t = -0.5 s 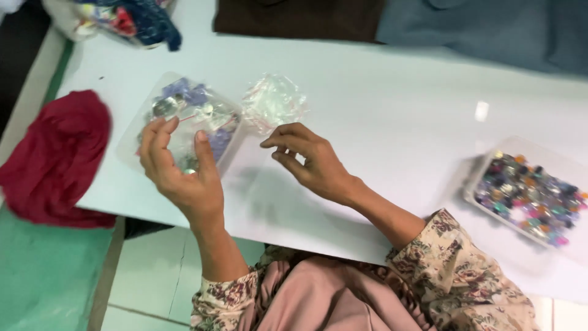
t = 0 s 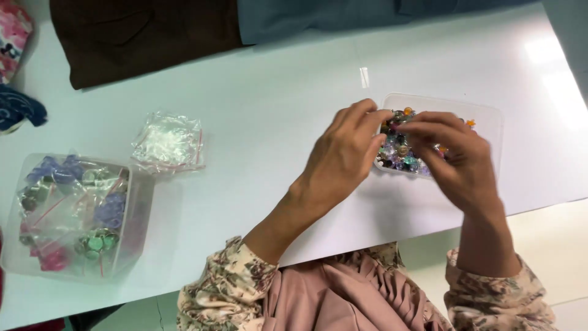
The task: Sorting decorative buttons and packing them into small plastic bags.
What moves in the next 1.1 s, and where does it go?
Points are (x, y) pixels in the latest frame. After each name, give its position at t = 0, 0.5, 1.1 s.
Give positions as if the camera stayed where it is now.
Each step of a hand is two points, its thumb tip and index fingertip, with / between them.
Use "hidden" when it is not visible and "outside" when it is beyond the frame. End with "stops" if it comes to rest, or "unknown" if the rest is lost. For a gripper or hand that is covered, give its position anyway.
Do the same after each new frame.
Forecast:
left hand: (380, 141)/(389, 114) (405, 132)/(415, 121) (415, 146)/(409, 132)
right hand: (412, 139)/(402, 128) (440, 144)/(436, 108) (433, 137)/(422, 127)

